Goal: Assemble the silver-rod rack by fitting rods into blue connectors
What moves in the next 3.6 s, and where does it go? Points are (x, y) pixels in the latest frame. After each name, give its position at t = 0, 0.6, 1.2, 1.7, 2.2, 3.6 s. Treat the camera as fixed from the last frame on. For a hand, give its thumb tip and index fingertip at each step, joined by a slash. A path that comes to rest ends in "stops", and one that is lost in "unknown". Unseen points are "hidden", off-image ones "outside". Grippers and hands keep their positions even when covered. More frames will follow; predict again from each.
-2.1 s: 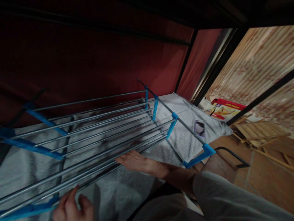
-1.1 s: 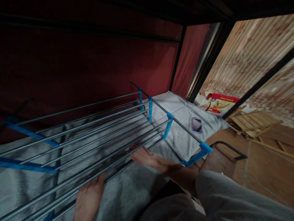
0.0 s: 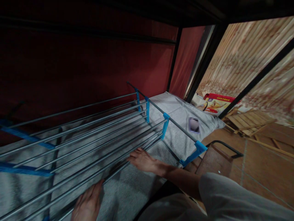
silver-rod rack with blue connectors: (113, 136) (113, 136) (114, 136) (114, 136) (115, 137) (110, 147)
left hand: (94, 194)/(103, 183) (100, 188)/(102, 181) (98, 189)/(102, 178) (98, 189)/(103, 177) (102, 185)/(104, 177) outside
right hand: (133, 162)/(129, 164) (147, 157)/(141, 158) unknown

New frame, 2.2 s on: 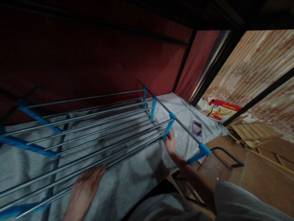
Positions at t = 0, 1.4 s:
silver-rod rack with blue connectors: (119, 129) (116, 137)
left hand: (104, 173)/(106, 165) outside
right hand: (166, 137)/(164, 130) (96, 184)/(88, 185)

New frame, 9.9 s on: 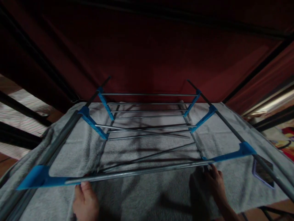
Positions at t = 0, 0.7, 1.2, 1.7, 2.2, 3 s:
silver-rod rack with blue connectors: (148, 140) (149, 137) (149, 137) (149, 137) (154, 132) hidden
silver metal rod: (142, 131) (142, 131) (142, 131) (144, 129) (152, 118) (153, 117)
right hand: (206, 171)/(207, 164) (206, 177)/(204, 172) (209, 133)/(206, 125) outside (216, 109)/(210, 109) unknown

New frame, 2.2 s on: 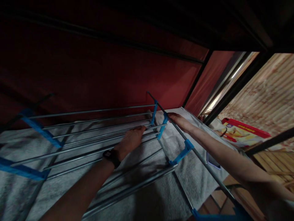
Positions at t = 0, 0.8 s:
left hand: (137, 135)/(145, 132) (142, 129)/(148, 124)

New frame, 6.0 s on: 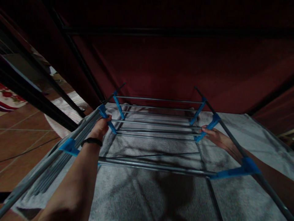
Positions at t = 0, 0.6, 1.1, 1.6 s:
left hand: (114, 116)/(109, 117) (111, 119)/(109, 115) (112, 122)/(110, 118) (117, 118)/(111, 118)

